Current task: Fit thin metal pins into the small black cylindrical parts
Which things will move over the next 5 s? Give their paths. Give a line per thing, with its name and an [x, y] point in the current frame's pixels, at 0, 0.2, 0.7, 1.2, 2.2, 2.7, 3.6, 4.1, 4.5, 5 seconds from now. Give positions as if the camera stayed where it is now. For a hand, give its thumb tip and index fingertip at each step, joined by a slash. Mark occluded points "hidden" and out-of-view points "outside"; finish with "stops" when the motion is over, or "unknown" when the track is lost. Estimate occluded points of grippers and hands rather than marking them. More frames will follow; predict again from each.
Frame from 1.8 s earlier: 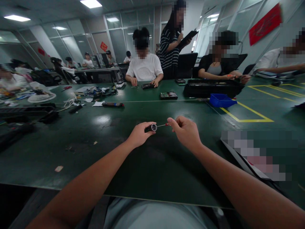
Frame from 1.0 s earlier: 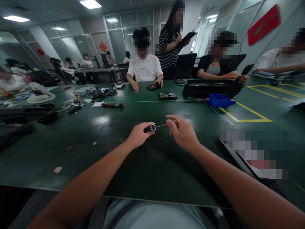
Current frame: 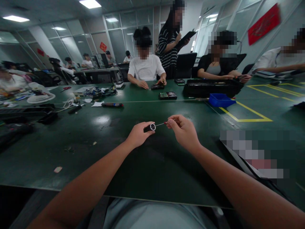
right hand: [169, 119]/[168, 121] [170, 117]/[167, 120] [176, 114]/[173, 118] [167, 118]/[172, 128] [169, 120]/[166, 119] [168, 122]/[165, 119] [168, 121]/[166, 123] [172, 115]/[169, 119] [175, 115]/[172, 119] [171, 117]/[168, 120]

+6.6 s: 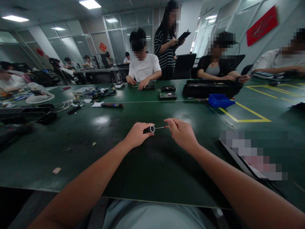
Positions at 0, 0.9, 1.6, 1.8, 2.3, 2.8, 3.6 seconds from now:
small black cylindrical part: [149, 129] [149, 129] [150, 129] [149, 129] [151, 132] [146, 123] hidden
left hand: [153, 134]/[155, 125] [153, 134]/[155, 126] [153, 133]/[156, 125] [153, 134]/[155, 126] [153, 137]/[156, 128] [149, 125]/[149, 118] [156, 135]/[156, 132]
right hand: [168, 119]/[164, 123] [167, 125]/[164, 119] [175, 115]/[173, 121] [175, 116]/[172, 120] [169, 120]/[168, 123] stops

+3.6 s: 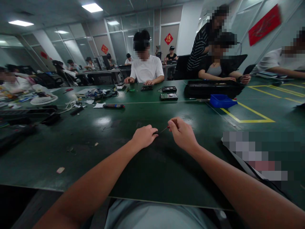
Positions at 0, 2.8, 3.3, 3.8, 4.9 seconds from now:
small black cylindrical part: hidden hidden [110, 120] [152, 127] [153, 130]

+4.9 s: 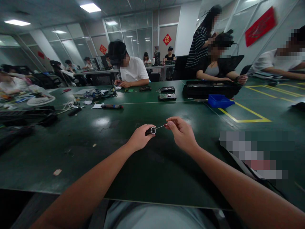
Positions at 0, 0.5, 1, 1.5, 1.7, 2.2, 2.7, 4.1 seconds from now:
right hand: [168, 122]/[166, 122] [166, 122]/[172, 131] [165, 126]/[165, 125] [167, 122]/[163, 127] [167, 125]/[163, 121] [166, 125]/[165, 120] [167, 124]/[166, 123] [166, 122]/[173, 132]

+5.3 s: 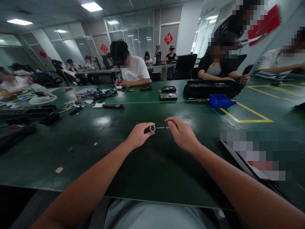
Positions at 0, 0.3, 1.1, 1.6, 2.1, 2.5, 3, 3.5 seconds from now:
thin red-handled screwdriver: [164, 128] [164, 124] [165, 125] [164, 127] [166, 126] [167, 124] stops
small black cylindrical part: [150, 128] [150, 128] [151, 131] [152, 131] [152, 131] [150, 126] [159, 132] [152, 127]
left hand: [153, 133]/[155, 125] [154, 133]/[156, 125] [154, 134]/[158, 126] [155, 136]/[158, 127] [154, 136]/[157, 127] [154, 129]/[154, 122] [163, 135]/[163, 132] [159, 130]/[159, 130]
right hand: [169, 122]/[165, 122] [169, 119]/[167, 122] [171, 118]/[169, 121] [167, 123]/[166, 124] [170, 120]/[169, 122] [172, 119]/[171, 120] stops

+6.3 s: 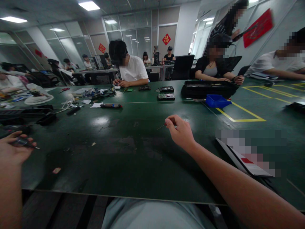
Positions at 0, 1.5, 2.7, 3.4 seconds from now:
small black cylindrical part: [21, 142] [152, 134] [149, 129] [149, 129]
left hand: [24, 137]/[20, 138] [154, 137]/[159, 130] [153, 133]/[155, 124] [153, 133]/[155, 125]
right hand: [166, 120]/[166, 122] [166, 120]/[167, 125] [170, 118]/[168, 120] [164, 120]/[170, 128]

